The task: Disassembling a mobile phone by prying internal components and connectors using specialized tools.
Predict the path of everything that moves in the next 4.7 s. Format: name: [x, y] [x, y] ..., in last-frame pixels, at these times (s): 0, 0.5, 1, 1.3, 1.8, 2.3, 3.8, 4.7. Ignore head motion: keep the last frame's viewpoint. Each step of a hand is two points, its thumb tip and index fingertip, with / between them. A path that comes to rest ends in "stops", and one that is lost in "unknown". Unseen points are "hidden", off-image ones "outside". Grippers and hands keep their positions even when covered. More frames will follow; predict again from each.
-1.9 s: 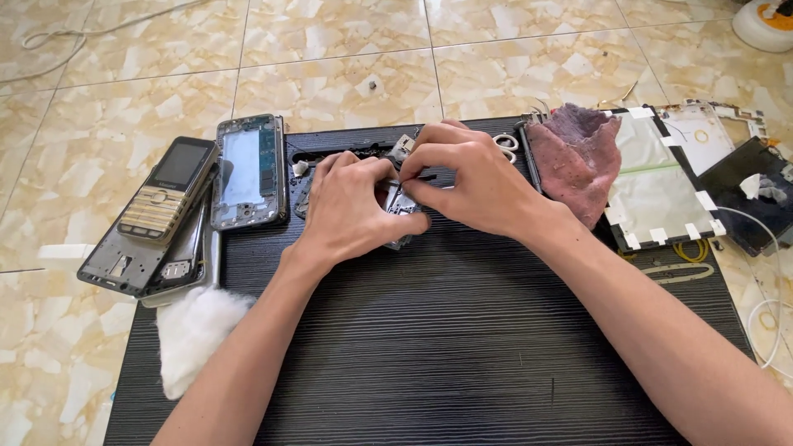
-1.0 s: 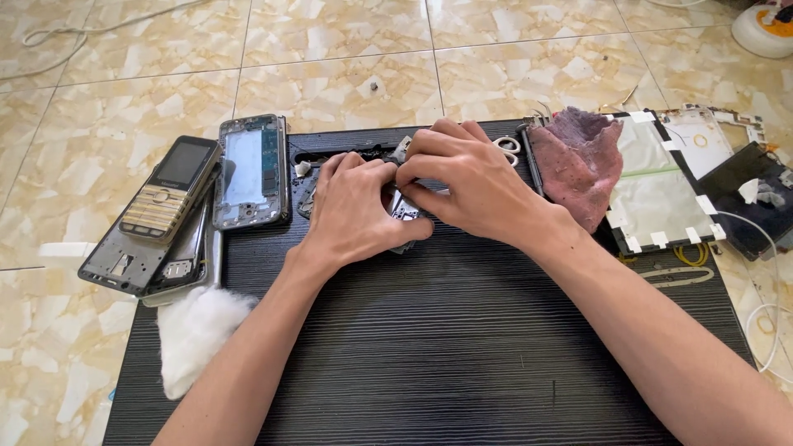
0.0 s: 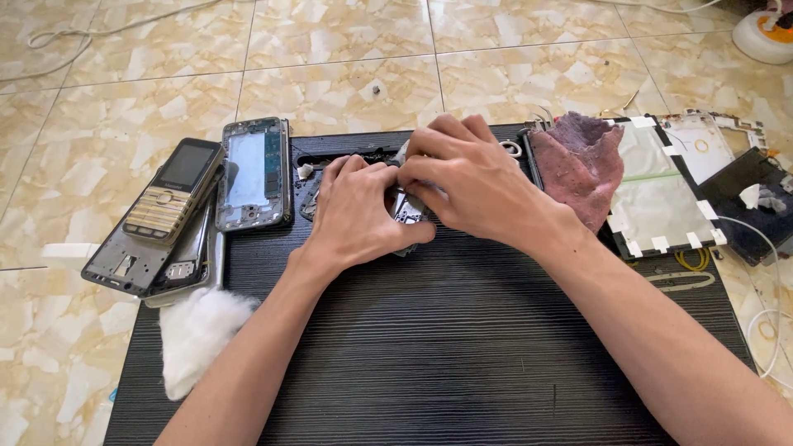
right hand: [409, 185]/[417, 189] [412, 190]/[411, 194] [411, 187]/[407, 195] [414, 184]/[412, 193] [410, 192]/[404, 201] [411, 191]/[405, 198] [419, 187]/[417, 193] [411, 194]/[413, 199]

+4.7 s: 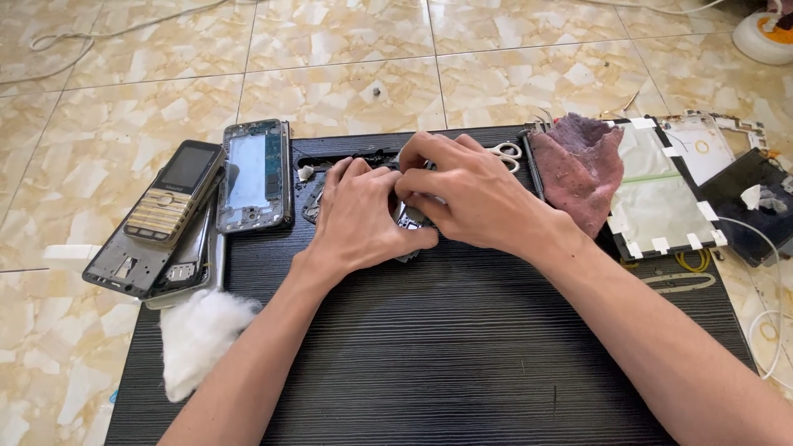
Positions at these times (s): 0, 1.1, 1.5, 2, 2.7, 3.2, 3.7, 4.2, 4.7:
right hand: [412, 196]/[414, 201] [415, 192]/[415, 198] [421, 187]/[423, 194] [420, 194]/[417, 197] [410, 191]/[416, 198] [407, 196]/[410, 201] [414, 192]/[416, 197] [431, 179]/[432, 180] [418, 186]/[420, 190]

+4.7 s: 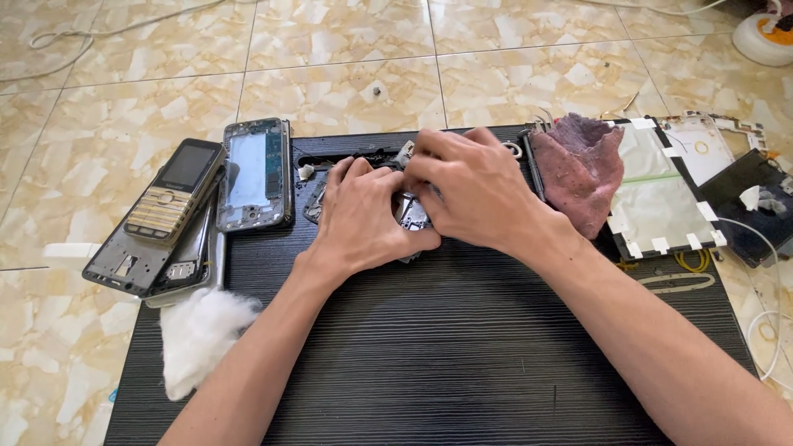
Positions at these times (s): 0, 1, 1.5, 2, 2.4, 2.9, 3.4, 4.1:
opened phone chassis with circuit board: [406, 213] [405, 200] [400, 191] [402, 192] [399, 197] [399, 197] [401, 194] [397, 187]
silver metal tweezers: [441, 198] [441, 198] [449, 195] [444, 191] [457, 170] [472, 142] [470, 169] [458, 182]
left hand: [446, 237]/[401, 209] [440, 219]/[403, 189] [443, 207]/[399, 170] [443, 213]/[392, 166] [432, 228]/[387, 165] [427, 220]/[395, 170] [432, 213]/[390, 167] [432, 191]/[383, 158]
right hand: [420, 185]/[421, 189] [436, 161]/[434, 162] [433, 200]/[438, 191] [438, 209]/[447, 189] [459, 183]/[466, 176] [497, 119]/[485, 127] [434, 163]/[450, 155] [424, 166]/[445, 178]

